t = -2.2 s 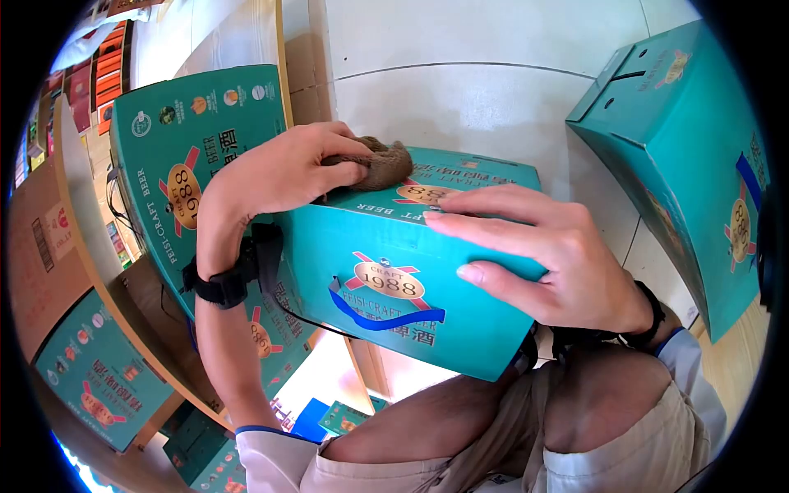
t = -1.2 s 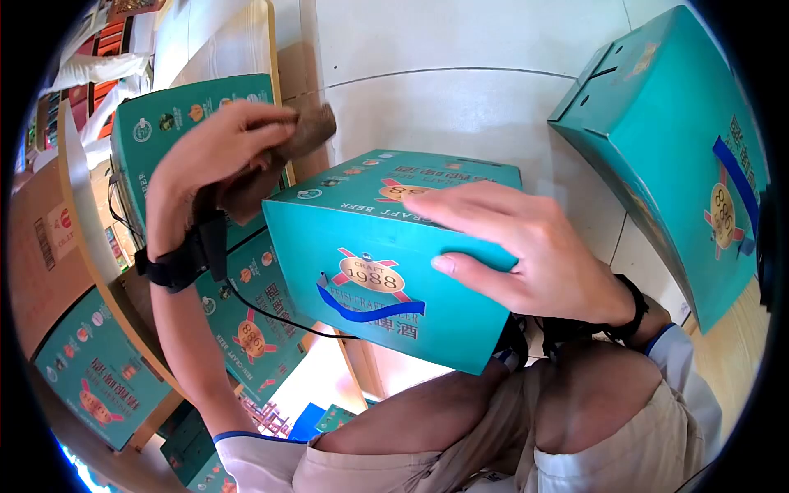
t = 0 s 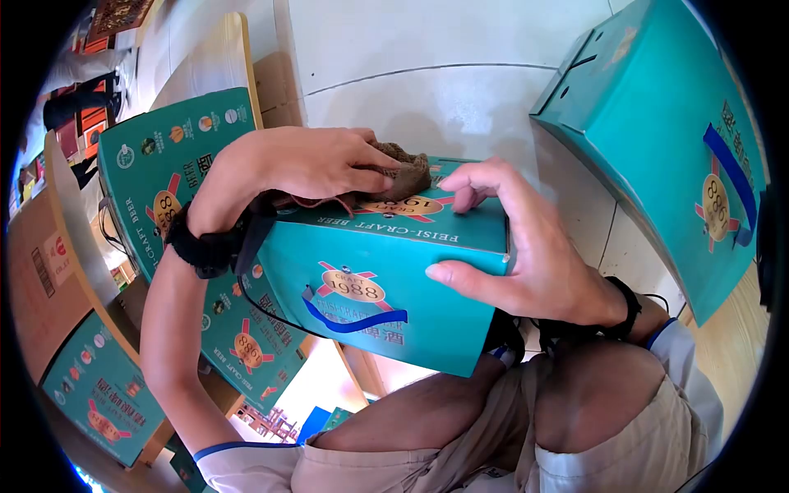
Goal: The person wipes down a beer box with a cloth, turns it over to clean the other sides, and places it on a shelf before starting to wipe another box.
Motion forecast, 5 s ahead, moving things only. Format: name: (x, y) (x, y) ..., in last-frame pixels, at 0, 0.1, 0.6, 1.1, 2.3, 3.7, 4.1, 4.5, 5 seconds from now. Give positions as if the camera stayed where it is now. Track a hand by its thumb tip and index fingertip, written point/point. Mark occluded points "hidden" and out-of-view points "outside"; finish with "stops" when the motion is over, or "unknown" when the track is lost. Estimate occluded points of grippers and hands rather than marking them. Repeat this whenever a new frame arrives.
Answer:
brown cloth: (388, 176) (381, 173) (351, 172) (324, 173) (419, 170) (323, 167) (305, 170) (343, 131) (422, 158)
left hand: (381, 187)/(393, 180) (371, 183)/(386, 179) (352, 175)/(354, 163) (324, 172)/(324, 165) (415, 173)/(450, 162) (333, 159)/(343, 150) (316, 158)/(324, 149) (371, 111)/(380, 101) (440, 157)/(467, 149)
right hand: (441, 269)/(448, 180) (441, 269)/(447, 181) (442, 270)/(449, 188) (442, 268)/(448, 191) (439, 270)/(478, 206) (439, 271)/(478, 217) (442, 270)/(477, 218) (446, 272)/(484, 222) (441, 268)/(480, 216)

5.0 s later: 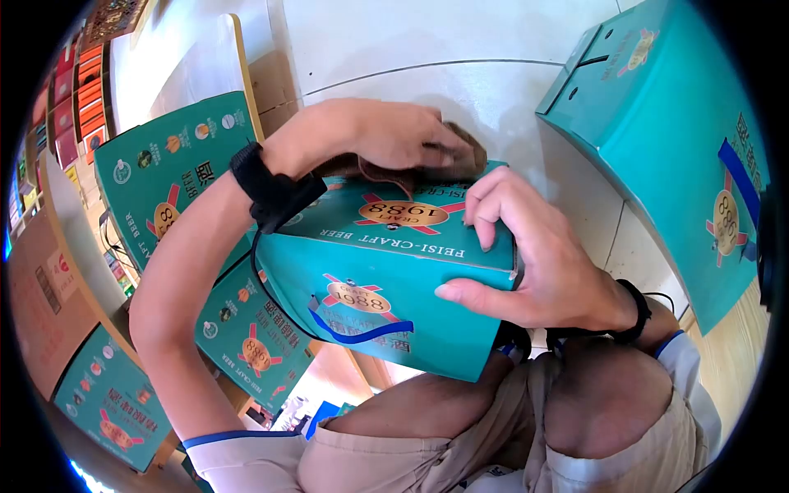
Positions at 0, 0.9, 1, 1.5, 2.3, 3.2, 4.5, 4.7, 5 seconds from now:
brown cloth: (425, 160) (381, 164) (367, 164) (339, 165) (306, 169) (397, 155) (334, 158) (330, 159) (318, 164)
left hand: (444, 159)/(472, 150) (401, 163)/(418, 152) (390, 162)/(403, 152) (360, 160)/(364, 151) (319, 159)/(322, 153) (421, 153)/(440, 146) (351, 154)/(357, 143) (347, 153)/(353, 143) (333, 154)/(333, 148)

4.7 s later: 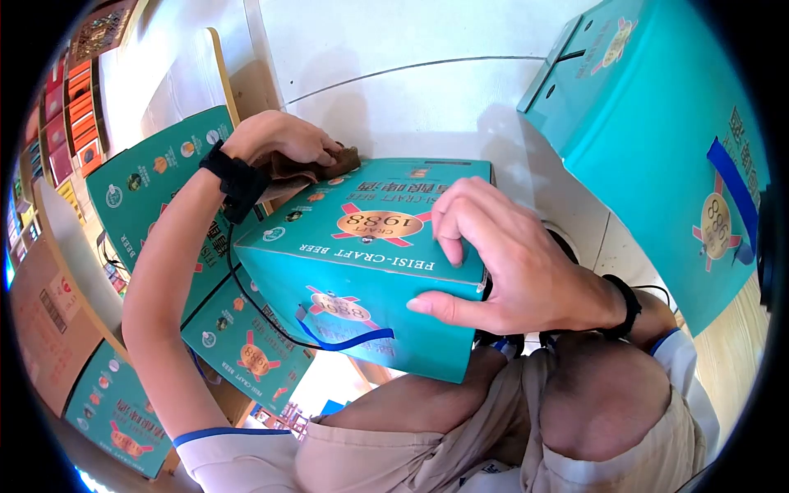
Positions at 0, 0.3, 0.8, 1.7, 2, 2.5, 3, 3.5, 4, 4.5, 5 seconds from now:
brown cloth: (313, 168) (302, 173) (241, 157) (234, 424) (350, 463) (493, 285) (597, 259) (579, 323) (558, 287) (544, 288) (549, 271)
teal beer box with blue handle: (364, 266) (363, 267) (362, 279) (315, 337) (315, 337) (315, 337) (331, 341) (331, 335) (337, 340) (384, 287) (387, 310)
left hand: (329, 161)/(336, 150) (316, 162)/(316, 156) (256, 130)/(260, 128) (246, 434)/(148, 371) (379, 469)/(239, 408) (338, 398)/(287, 367) (330, 336)/(310, 332) (334, 328)/(330, 330) (330, 319)/(320, 343) (331, 326)/(331, 345) (340, 350)/(337, 383)
right hand: (426, 298)/(466, 252) (425, 296)/(466, 250) (417, 295)/(458, 246) (407, 319)/(387, 244) (385, 480)/(312, 334) (478, 276)/(512, 130) (590, 216)/(608, 143) (533, 277)/(550, 264) (499, 232)/(501, 228) (495, 219)/(487, 221) (494, 217)/(494, 223)

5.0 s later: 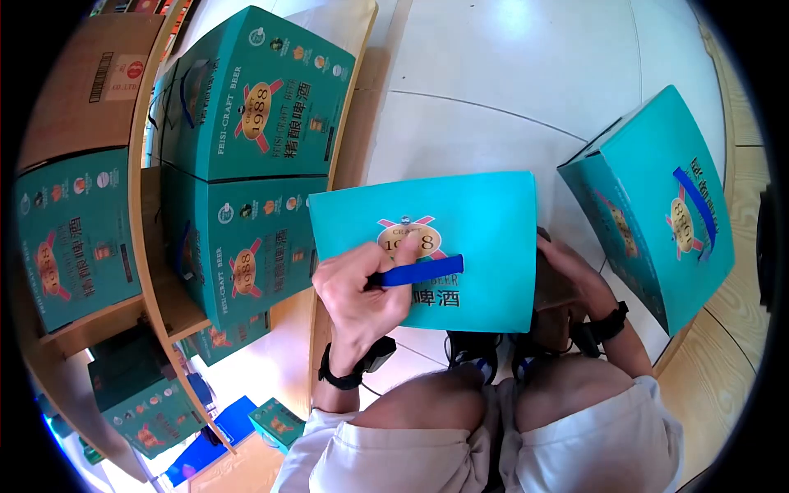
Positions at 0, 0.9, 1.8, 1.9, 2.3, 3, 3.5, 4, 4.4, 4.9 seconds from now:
brown cloth: (551, 286) (509, 317) (389, 354) (384, 358) (358, 357) (343, 347) (335, 345) (318, 344) (329, 340) (322, 337)
teal beer box with blue handle: (428, 255) (338, 360) (269, 393) (266, 396) (252, 384) (239, 367) (234, 362) (212, 365) (208, 381) (221, 377)
left hand: (414, 235)/(384, 276) (298, 364)/(292, 404) (245, 405)/(251, 432) (242, 407)/(250, 433) (226, 402)/(233, 427) (217, 379)/(221, 403) (219, 380)/(224, 401) (215, 373)/(216, 383) (219, 379)/(209, 379) (264, 398)/(261, 407)
right hand: (525, 224)/(516, 241) (446, 290)/(447, 289) (337, 346)/(362, 341) (333, 347)/(360, 345) (304, 347)/(335, 345) (291, 331)/(323, 333) (283, 327)/(320, 329) (279, 332)/(303, 329) (305, 347)/(302, 310) (301, 342)/(296, 306)

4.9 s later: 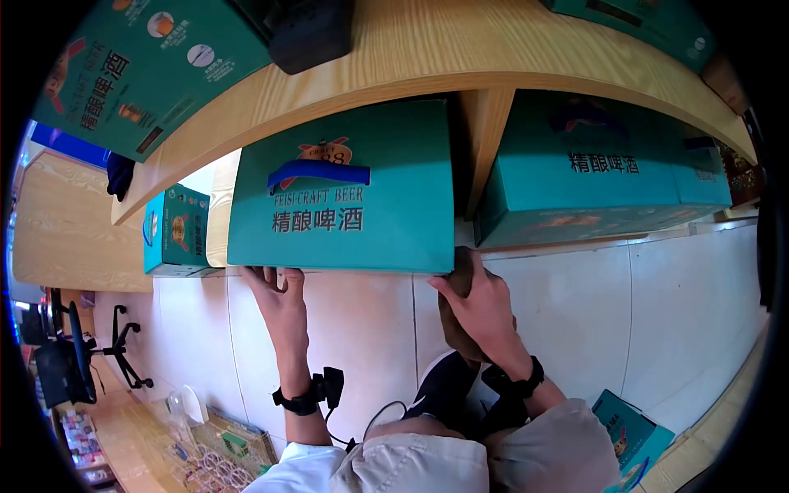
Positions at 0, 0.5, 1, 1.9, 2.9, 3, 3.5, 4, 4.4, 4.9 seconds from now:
brown cloth: (460, 308) (459, 310) (459, 302) (468, 310) (588, 354) (616, 395) outside outside outside outside
teal beer box with blue handle: (343, 197) (336, 198) (349, 187) (377, 193) (402, 242) (402, 242) (402, 242) hidden hidden hidden
left hand: (286, 255)/(243, 240) (294, 248)/(258, 231) (315, 232)/(270, 222) (317, 235)/(273, 223) (455, 345)/(461, 312) (461, 357)/(478, 322) (474, 384)/(503, 355) (556, 384)/(575, 359) (632, 416)/(652, 398) (646, 473)/(679, 449)
right hand: (430, 279)/(463, 245) (437, 269)/(471, 248) (448, 244)/(477, 270) (456, 262)/(479, 277) (593, 313)/(600, 309) (624, 358)/(633, 349) outside outside outside outside

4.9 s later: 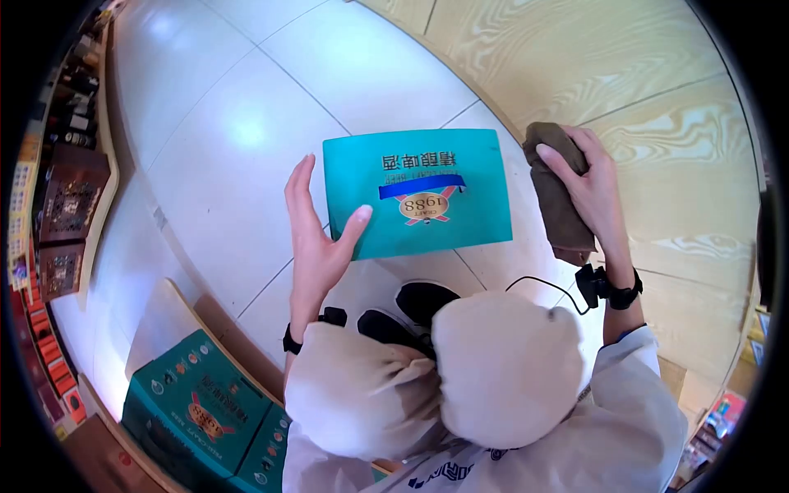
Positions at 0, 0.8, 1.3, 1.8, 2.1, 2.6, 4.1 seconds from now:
brown cloth: (558, 191) (521, 134) (502, 145) (489, 149) (502, 157) (485, 169) (486, 147)
left hand: (363, 205)/(310, 155) (387, 204)/(319, 148) (381, 205)/(327, 147) stops
right hand: (545, 144)/(554, 129) (489, 97)/(491, 81) (483, 126)/(482, 101) (472, 145)/(469, 118) (490, 151)/(491, 125) (468, 181)/(473, 151) (460, 148)/(464, 112)

